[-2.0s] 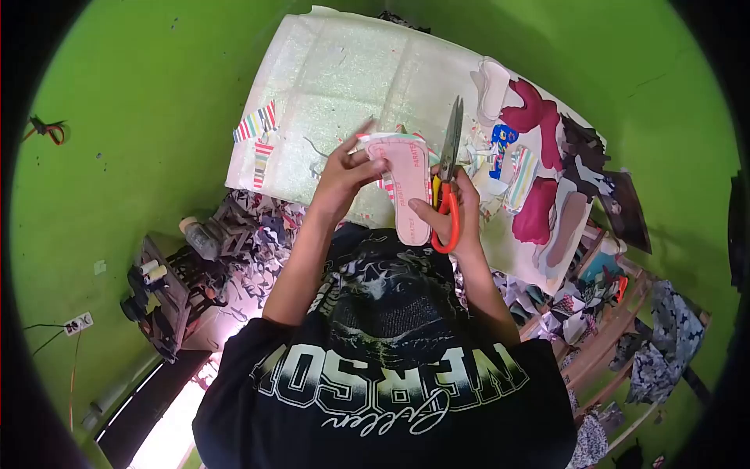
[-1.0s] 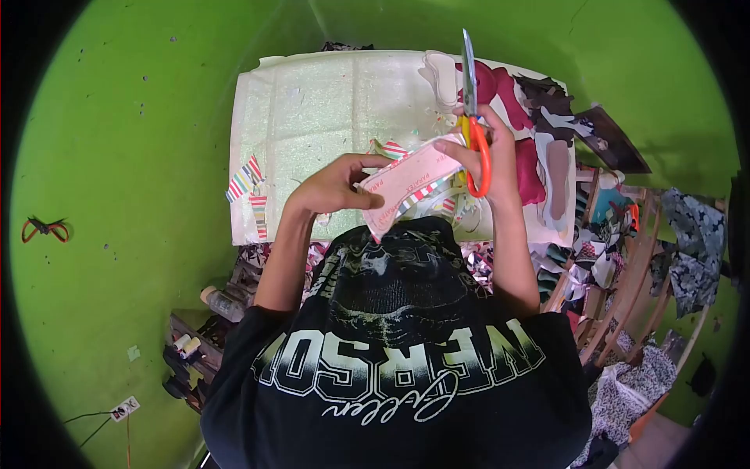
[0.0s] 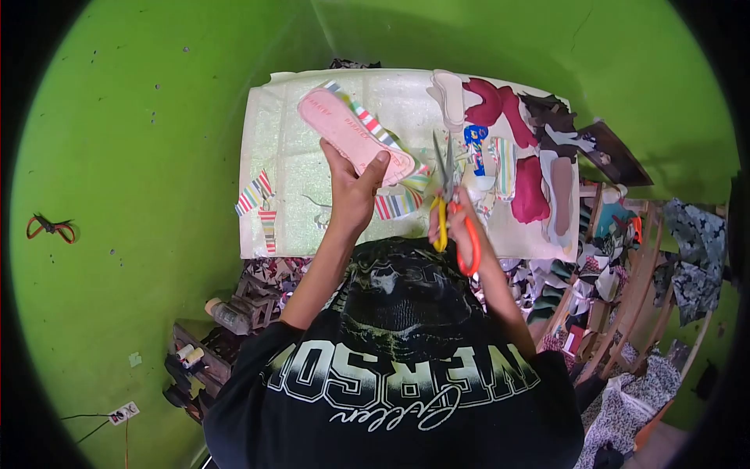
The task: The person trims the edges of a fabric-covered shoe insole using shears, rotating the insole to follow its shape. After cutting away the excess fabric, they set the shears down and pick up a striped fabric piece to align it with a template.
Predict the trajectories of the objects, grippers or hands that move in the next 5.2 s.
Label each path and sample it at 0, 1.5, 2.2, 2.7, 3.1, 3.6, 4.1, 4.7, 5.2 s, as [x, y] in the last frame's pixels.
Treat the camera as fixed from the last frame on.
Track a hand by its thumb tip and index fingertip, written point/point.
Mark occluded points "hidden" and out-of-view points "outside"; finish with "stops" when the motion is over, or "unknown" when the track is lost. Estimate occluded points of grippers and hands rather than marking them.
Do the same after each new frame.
pink insole with striped fabric: [355, 135] [362, 164] [389, 167] [378, 164] [379, 163] [377, 164] [383, 167] [381, 166] [377, 165]
shears with orange and yellow handles: [451, 203] [457, 191] [477, 182] [446, 204] [442, 205] [442, 206] [447, 207] [447, 205] [453, 201]
left hand: [384, 154]/[342, 123] [395, 151]/[389, 144] [407, 160]/[399, 140] [399, 155]/[386, 130] [406, 156]/[384, 133] [405, 155]/[383, 132] [413, 160]/[392, 133] [411, 159]/[388, 134] [405, 158]/[384, 133]
right hand: [456, 208]/[438, 196] [426, 200]/[444, 184] [437, 183]/[465, 169] [437, 212]/[442, 198] [430, 214]/[435, 205] [425, 212]/[433, 208] [433, 210]/[438, 207] [449, 218]/[434, 201] [439, 210]/[442, 202]

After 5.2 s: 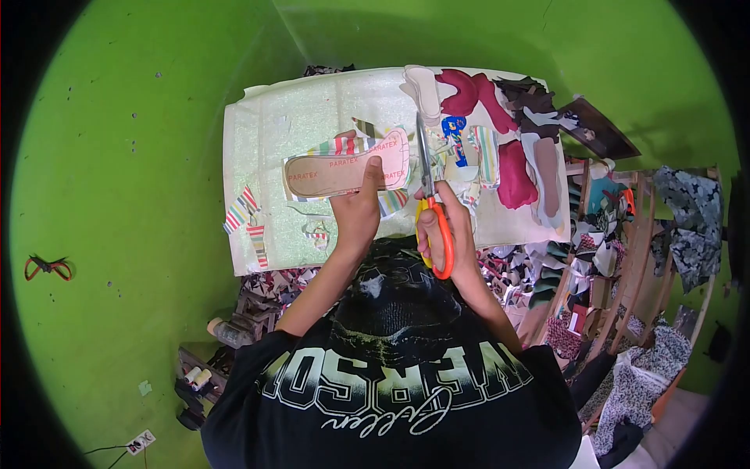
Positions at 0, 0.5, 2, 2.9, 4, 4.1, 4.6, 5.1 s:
shears with orange and yellow handles: [429, 197] [447, 172] [419, 210] [426, 206] [458, 211] [453, 220] [455, 228] [459, 239]
left hand: [375, 160]/[352, 137] [373, 162]/[365, 143] [381, 163]/[347, 142] [381, 163]/[351, 136] [383, 182]/[367, 149] [385, 180]/[365, 138] [387, 192]/[369, 130] [393, 209]/[385, 133]
right hand: [414, 208]/[419, 200] [402, 184]/[430, 161] [399, 243]/[416, 212] [402, 242]/[427, 206] [432, 258]/[456, 211] [438, 272]/[455, 213] [439, 273]/[456, 230] [451, 301]/[458, 234]

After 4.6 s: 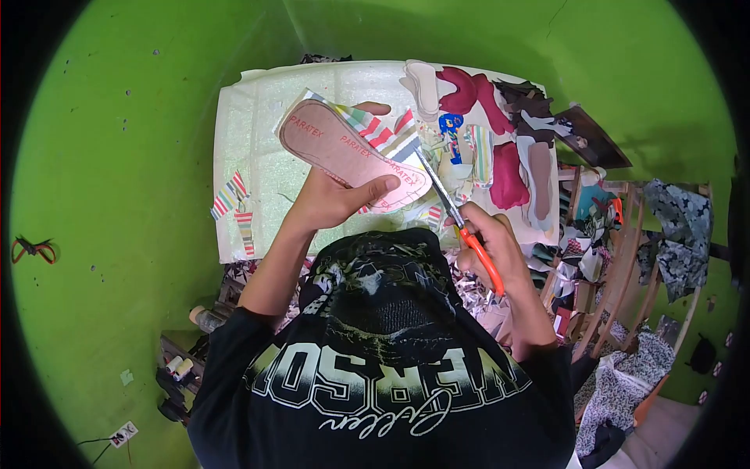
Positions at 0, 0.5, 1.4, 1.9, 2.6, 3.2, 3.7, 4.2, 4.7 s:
pink insole with striped fabric: [354, 156] [365, 156] [362, 148] [366, 149] [363, 146] [359, 144] [366, 148] [374, 156] [378, 160]
shears with orange and yellow handles: [458, 223] [461, 235] [469, 232] [459, 241] [445, 235] [439, 230] [446, 236] [440, 234] [431, 235]
left hand: [396, 182]/[381, 118] [399, 200]/[396, 123] [385, 190]/[380, 138] [389, 196]/[385, 139] [389, 188]/[383, 146] [388, 181]/[379, 138] [388, 190]/[385, 147] [394, 201]/[404, 137] [399, 207]/[400, 121]
right hand: [443, 267]/[458, 225] [451, 296]/[459, 229] [462, 282]/[472, 233] [463, 283]/[455, 241] [456, 276]/[435, 243] [454, 254]/[429, 236] [433, 280]/[444, 232] [439, 270]/[434, 235] [415, 272]/[424, 228]

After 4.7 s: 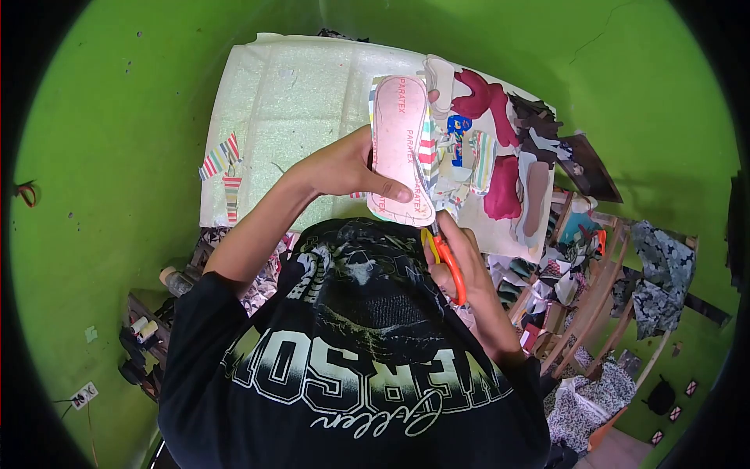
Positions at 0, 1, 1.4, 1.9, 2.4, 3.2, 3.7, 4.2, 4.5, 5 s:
pink insole with striped fabric: [398, 149] [404, 157] [387, 135] [394, 144] [384, 146] [396, 145] [399, 146] [407, 156] stops
shears with orange and yellow handles: [436, 234] [427, 233] [428, 227] [475, 188] [456, 203] [422, 225] [421, 222] [428, 218] stops
left hand: [413, 202]/[428, 114] [419, 205]/[431, 159] [413, 177]/[419, 121] [418, 172]/[412, 129] [387, 133]/[386, 118] [411, 135]/[408, 114] [407, 133]/[396, 102] [411, 144]/[411, 119] stops
right hand: [417, 270]/[427, 226] [416, 241]/[414, 204] [433, 283]/[409, 212] [429, 188]/[455, 171] [406, 202]/[434, 183] [393, 267]/[408, 215] [391, 247]/[408, 194] [396, 234]/[413, 200] [396, 234]/[417, 190] [394, 240]/[417, 196]

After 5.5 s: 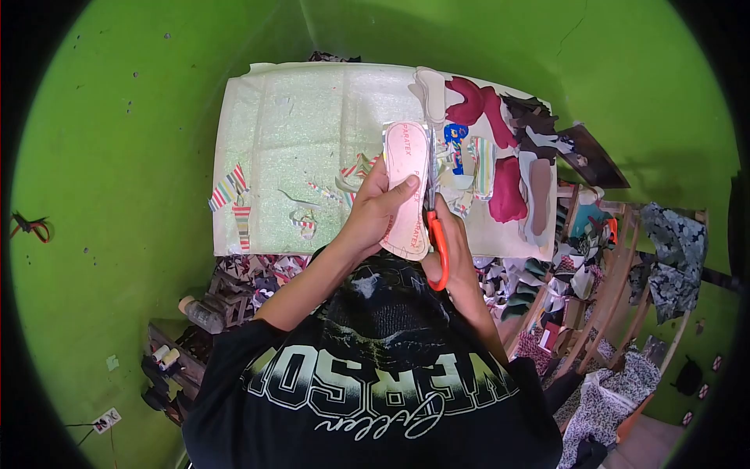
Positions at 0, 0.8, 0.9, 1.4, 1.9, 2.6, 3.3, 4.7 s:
shears with orange and yellow handles: [431, 211] [439, 206] [440, 205] [451, 208] [451, 212] [451, 204] [443, 207] [468, 213]
left hand: [414, 176]/[413, 147] [423, 185]/[425, 155] [423, 184]/[425, 157] [429, 194]/[432, 161] [427, 189]/[431, 161] [422, 185]/[424, 158] [424, 182]/[425, 156] [426, 199]/[427, 160]
right hand: [402, 255]/[425, 206] [417, 243]/[439, 204] [417, 239]/[437, 207] [447, 245]/[437, 206] [449, 256]/[433, 209] [423, 238]/[441, 205] [436, 239]/[433, 213] [464, 263]/[456, 217]

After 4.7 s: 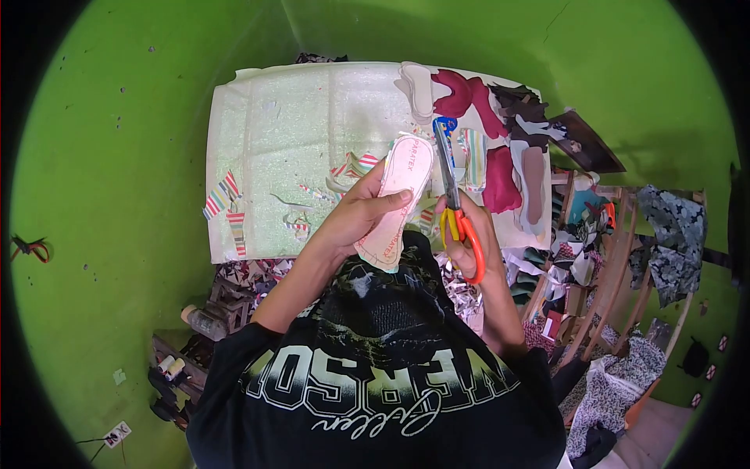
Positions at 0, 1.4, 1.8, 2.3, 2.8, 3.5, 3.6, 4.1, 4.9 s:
pink insole with striped fabric: [398, 200] [380, 176] [369, 155] [346, 154] [318, 151] stops
shears with orange and yellow handles: [455, 206] [454, 184] [435, 178] [437, 184] [403, 212] [410, 216] [411, 217] [413, 218] [415, 224]
left hand: [411, 195]/[411, 155] [352, 150]/[355, 148] [378, 168]/[389, 152] [387, 177]/[366, 142] [364, 156]/[331, 127] [363, 156]/[333, 126] [369, 159]/[343, 128] stops
right hand: [452, 258]/[444, 211] [428, 213]/[432, 185] [404, 200]/[409, 172] [397, 197]/[414, 169] [380, 258]/[393, 202] [376, 264]/[407, 215] [378, 276]/[409, 219] [385, 277]/[414, 222] [387, 286]/[414, 220]

